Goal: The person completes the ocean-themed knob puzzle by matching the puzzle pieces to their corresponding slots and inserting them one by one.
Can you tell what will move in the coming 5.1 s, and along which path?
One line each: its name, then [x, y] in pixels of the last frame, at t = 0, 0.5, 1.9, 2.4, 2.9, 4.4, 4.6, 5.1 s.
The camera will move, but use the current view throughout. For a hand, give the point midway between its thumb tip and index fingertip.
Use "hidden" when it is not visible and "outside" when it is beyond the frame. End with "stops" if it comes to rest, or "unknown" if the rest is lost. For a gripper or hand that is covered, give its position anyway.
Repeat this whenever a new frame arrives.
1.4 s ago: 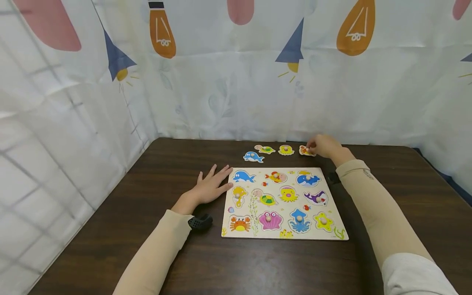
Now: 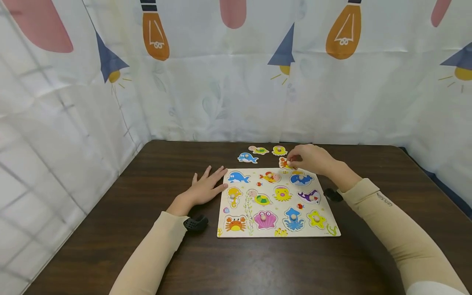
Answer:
orange crab puzzle piece: [288, 163] [277, 177] [246, 212] [236, 222] stops
right hand: [283, 166] [272, 180] [239, 216] [231, 226] [228, 227] [244, 183] [252, 171] [266, 150]

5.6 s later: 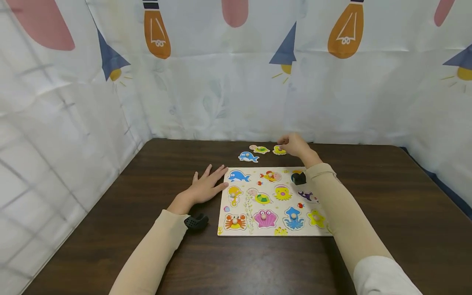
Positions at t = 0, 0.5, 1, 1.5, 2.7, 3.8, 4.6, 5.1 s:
yellow pufferfish puzzle piece: [280, 150] [280, 149] [280, 152] [281, 151] [283, 150] [288, 172] [285, 190] [283, 193]
right hand: [272, 145] [273, 147] [275, 150] [275, 151] [277, 149] [281, 172] [279, 190] [278, 193]

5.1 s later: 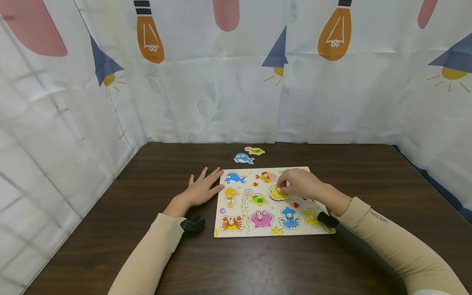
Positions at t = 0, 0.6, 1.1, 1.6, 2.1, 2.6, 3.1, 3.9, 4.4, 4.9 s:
right hand: [273, 194] [271, 194] [271, 194] [270, 194] [272, 191] [273, 175] [261, 161] [244, 155] [239, 155] [235, 156]

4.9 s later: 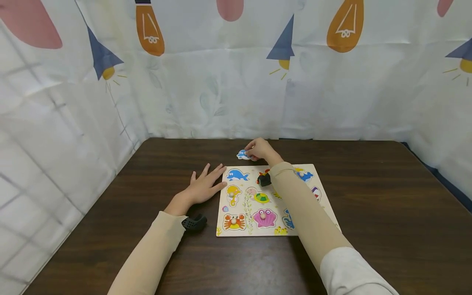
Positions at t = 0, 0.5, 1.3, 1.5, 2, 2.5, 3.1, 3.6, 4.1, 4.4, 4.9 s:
blue dolphin puzzle piece: [246, 155] [247, 155] [247, 154] [249, 153] [249, 154] [247, 161] [243, 169] [238, 174] stops
right hand: [238, 152] [239, 154] [240, 154] [241, 153] [241, 155] [240, 162] [234, 170] [229, 173] stops

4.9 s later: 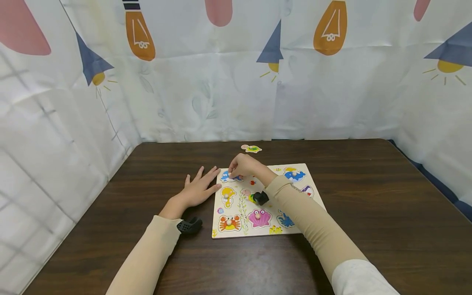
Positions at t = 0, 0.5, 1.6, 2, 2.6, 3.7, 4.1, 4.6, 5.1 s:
green turtle puzzle piece: [251, 148] [251, 148] [251, 148] [250, 148] [249, 149] [249, 153] [251, 152] [255, 153] [260, 158]
right hand: [221, 177] [221, 177] [242, 152] [245, 147] [243, 148] [245, 154] [246, 152] [251, 153] [256, 159]

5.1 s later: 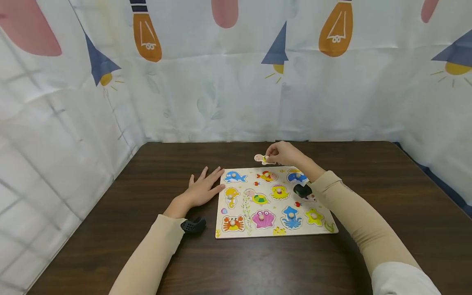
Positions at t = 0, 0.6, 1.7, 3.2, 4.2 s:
green turtle puzzle piece: [264, 159] [266, 173] [260, 195] stops
right hand: [260, 160] [262, 173] [254, 197] [250, 200] [251, 199]

